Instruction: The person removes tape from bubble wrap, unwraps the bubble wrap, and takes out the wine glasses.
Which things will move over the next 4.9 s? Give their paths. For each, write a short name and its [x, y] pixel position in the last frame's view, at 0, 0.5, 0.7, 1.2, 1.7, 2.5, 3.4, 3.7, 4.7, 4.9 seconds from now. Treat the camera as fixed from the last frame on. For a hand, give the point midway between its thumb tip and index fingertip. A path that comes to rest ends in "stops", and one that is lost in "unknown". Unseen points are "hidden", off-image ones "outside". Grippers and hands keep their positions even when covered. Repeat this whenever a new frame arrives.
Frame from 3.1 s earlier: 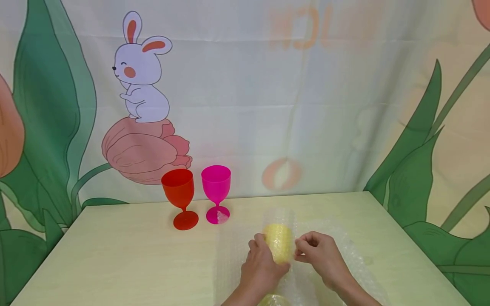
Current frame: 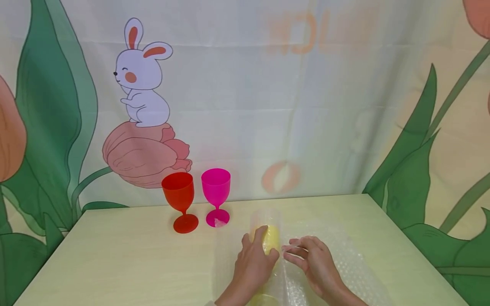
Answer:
yellow plastic wine glass: [268, 253] [267, 253] [266, 253] [266, 253] [266, 252] [260, 251] [255, 251] stops
left hand: [263, 229] [263, 228] [262, 228] [261, 228] [261, 228] [254, 229] [252, 224] [249, 223] [252, 225] [254, 228]
right hand: [286, 231] [288, 231] [293, 230] [296, 232] [286, 251] [292, 255] [295, 253] [300, 251] stops

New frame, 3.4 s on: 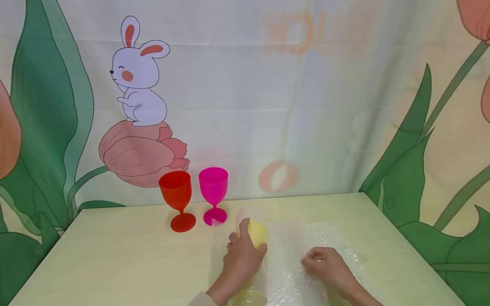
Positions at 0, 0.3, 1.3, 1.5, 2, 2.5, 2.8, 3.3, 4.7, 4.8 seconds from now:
yellow plastic wine glass: [253, 250] [253, 249] [251, 252] [250, 252] [246, 251] [244, 252] stops
clear bubble wrap sheet: [276, 260] [278, 260] [277, 260] [277, 261] [276, 261] [277, 262] [278, 263] [281, 263] [285, 264] [286, 264]
left hand: [249, 223] [247, 222] [249, 224] [251, 227] [241, 230] [243, 233] [240, 232] [235, 232] stops
right hand: [292, 251] [297, 249] [298, 248] [299, 247] [300, 246] [303, 245] [304, 247] [311, 244] [320, 248] [321, 248]

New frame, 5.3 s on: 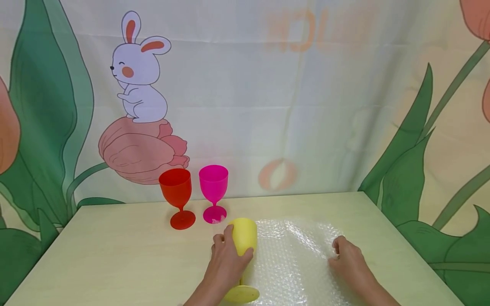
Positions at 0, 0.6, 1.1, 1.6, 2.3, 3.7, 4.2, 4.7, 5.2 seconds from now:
yellow plastic wine glass: [243, 247] [241, 247] [240, 246] [239, 246] [234, 247] [229, 249] [229, 251] [230, 254] [224, 259]
left hand: [236, 229] [234, 229] [232, 229] [236, 226] [230, 231] [223, 245] [221, 243] [223, 245] [217, 262]
right hand: [318, 242] [309, 249] [304, 253] [295, 251] [288, 257] [284, 258] stops

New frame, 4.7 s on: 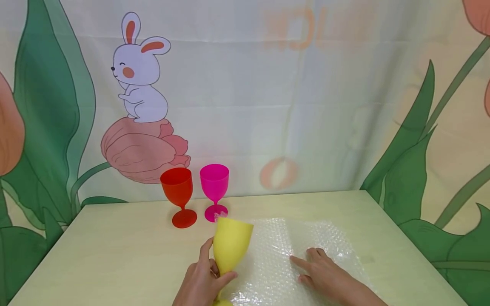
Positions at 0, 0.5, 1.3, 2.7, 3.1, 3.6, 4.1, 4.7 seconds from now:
yellow plastic wine glass: [230, 252] [224, 257] [220, 261] [208, 259] [199, 256] [189, 254] [174, 251] [155, 240]
left hand: [223, 244] [218, 260] [215, 265] [203, 258] [195, 254] [189, 254] [180, 251] [164, 240]

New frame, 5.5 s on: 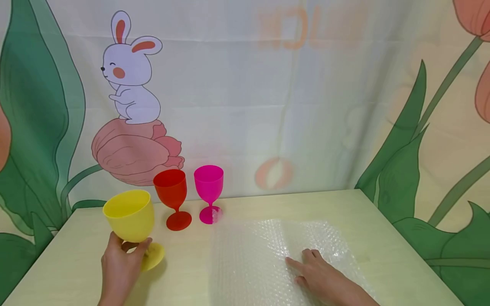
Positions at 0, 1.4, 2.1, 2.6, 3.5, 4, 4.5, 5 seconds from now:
yellow plastic wine glass: [132, 224] [127, 210] [127, 208] [126, 209] stops
left hand: [147, 225] [137, 211] [137, 210] [136, 211] [137, 214] [137, 215] stops

